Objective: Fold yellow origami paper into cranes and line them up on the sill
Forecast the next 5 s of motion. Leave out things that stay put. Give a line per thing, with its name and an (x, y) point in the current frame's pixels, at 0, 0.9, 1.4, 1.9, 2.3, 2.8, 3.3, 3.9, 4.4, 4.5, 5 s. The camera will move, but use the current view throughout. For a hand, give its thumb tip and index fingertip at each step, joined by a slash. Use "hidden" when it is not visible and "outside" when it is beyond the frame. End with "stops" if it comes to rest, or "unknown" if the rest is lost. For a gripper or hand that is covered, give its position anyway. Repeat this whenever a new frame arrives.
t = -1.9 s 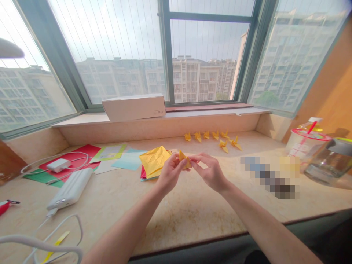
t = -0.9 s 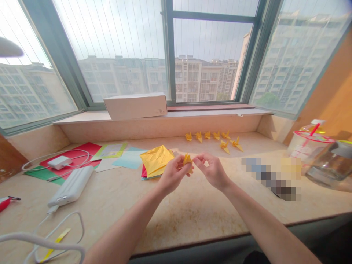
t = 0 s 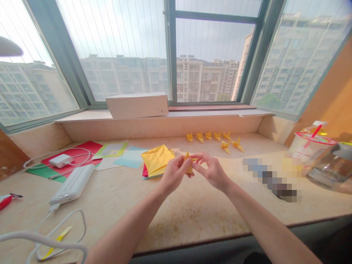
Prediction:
left hand: (193, 159)/(193, 164) (192, 159)/(192, 160) (192, 160)/(192, 160) (192, 160)/(191, 161) (192, 160)/(192, 161) (193, 161)/(192, 162) (191, 159)/(188, 154) (194, 162)/(189, 154) (192, 161)/(189, 161) stops
right hand: (193, 164)/(190, 159) (199, 158)/(197, 158) (197, 159)/(194, 159) (200, 157)/(196, 162) (200, 158)/(197, 163) (199, 159)/(197, 163) (197, 161)/(196, 158) (194, 162)/(194, 155) (195, 162)/(195, 160) stops

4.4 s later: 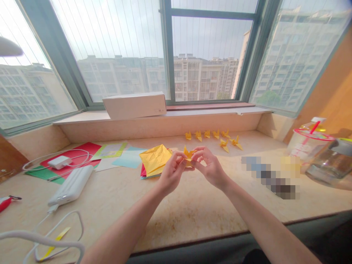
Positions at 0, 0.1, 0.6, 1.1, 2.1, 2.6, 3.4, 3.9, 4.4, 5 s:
left hand: (188, 160)/(186, 160) (188, 161)/(187, 161) (189, 161)/(188, 159) (188, 159)/(183, 152) (187, 161)/(187, 163) (189, 160)/(189, 161) (187, 158)/(187, 152) (185, 159)/(187, 153) (186, 160)/(188, 154) (188, 162)/(190, 159)
right hand: (192, 161)/(192, 159) (192, 162)/(192, 161) (194, 162)/(191, 160) (193, 157)/(193, 152) (191, 159)/(191, 157) (192, 159)/(192, 157) (193, 160)/(191, 158) (196, 160)/(191, 157) (195, 162)/(189, 156) (197, 157)/(192, 158)

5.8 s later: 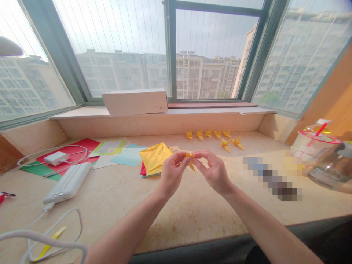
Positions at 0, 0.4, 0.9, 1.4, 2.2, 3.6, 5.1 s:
left hand: (191, 158)/(190, 157) (192, 158)/(189, 155) (193, 159)/(191, 160) (191, 159)/(189, 149) (191, 157)/(191, 160) (191, 157)/(190, 155) (194, 160)/(193, 160)
right hand: (196, 161)/(193, 157) (195, 160)/(193, 156) (195, 159)/(194, 151) (196, 156)/(197, 153) (193, 160)/(187, 161) (192, 159)/(193, 154) (197, 157)/(195, 153)

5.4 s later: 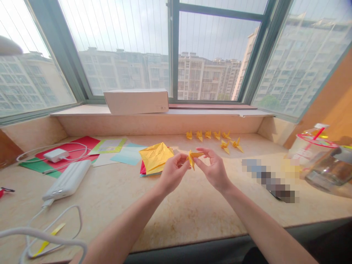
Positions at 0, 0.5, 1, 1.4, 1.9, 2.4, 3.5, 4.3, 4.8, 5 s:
yellow origami crane: (193, 158) (184, 155) (187, 155) (186, 154) (188, 156) (191, 160) (189, 160) (193, 155) stops
left hand: (195, 161)/(193, 161) (187, 154)/(185, 153) (189, 157)/(186, 152) (189, 156)/(182, 143) (189, 157)/(182, 155) (194, 163)/(194, 156) (190, 156)/(191, 159) (194, 161)/(192, 159) (189, 158)/(189, 157) (190, 158)/(187, 157)
right hand: (195, 158)/(197, 149) (194, 163)/(188, 157) (198, 159)/(195, 158) (196, 162)/(193, 161) (199, 157)/(196, 157) (198, 157)/(198, 154) (194, 160)/(192, 158) (197, 158)/(198, 150) (192, 163)/(190, 153) (194, 161)/(188, 153)

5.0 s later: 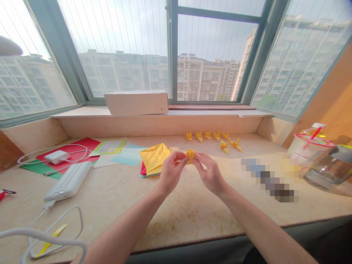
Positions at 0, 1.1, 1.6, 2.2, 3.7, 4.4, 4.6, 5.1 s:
left hand: (190, 158)/(187, 157) (192, 161)/(194, 161) (192, 159)/(193, 161) (192, 160)/(191, 160) (190, 161)/(191, 160) (192, 160)/(184, 152) (193, 160)/(188, 157) (190, 159)/(191, 153)
right hand: (194, 161)/(188, 154) (195, 159)/(197, 156) (195, 158)/(194, 155) (194, 157)/(196, 156) (194, 161)/(193, 160) (194, 159)/(194, 153) (192, 160)/(191, 154) (195, 161)/(193, 159)

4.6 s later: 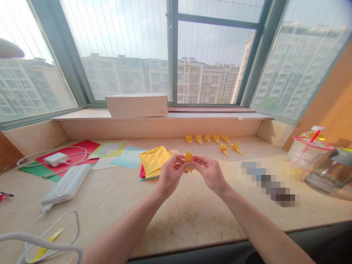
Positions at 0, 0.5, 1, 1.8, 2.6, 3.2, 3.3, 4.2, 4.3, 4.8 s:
left hand: (192, 163)/(188, 160) (189, 162)/(191, 156) (186, 160)/(188, 159) (193, 169)/(193, 158) (190, 163)/(191, 162) (193, 165)/(190, 168) (193, 165)/(189, 166) (190, 162)/(190, 160) (190, 162)/(191, 160) (188, 160)/(188, 158)
right hand: (191, 163)/(191, 157) (195, 164)/(193, 162) (194, 166)/(189, 162) (197, 161)/(194, 160) (196, 162)/(194, 161) (195, 164)/(194, 165) (195, 164)/(194, 164) (194, 163)/(193, 162) (194, 163)/(193, 163) (192, 163)/(191, 166)

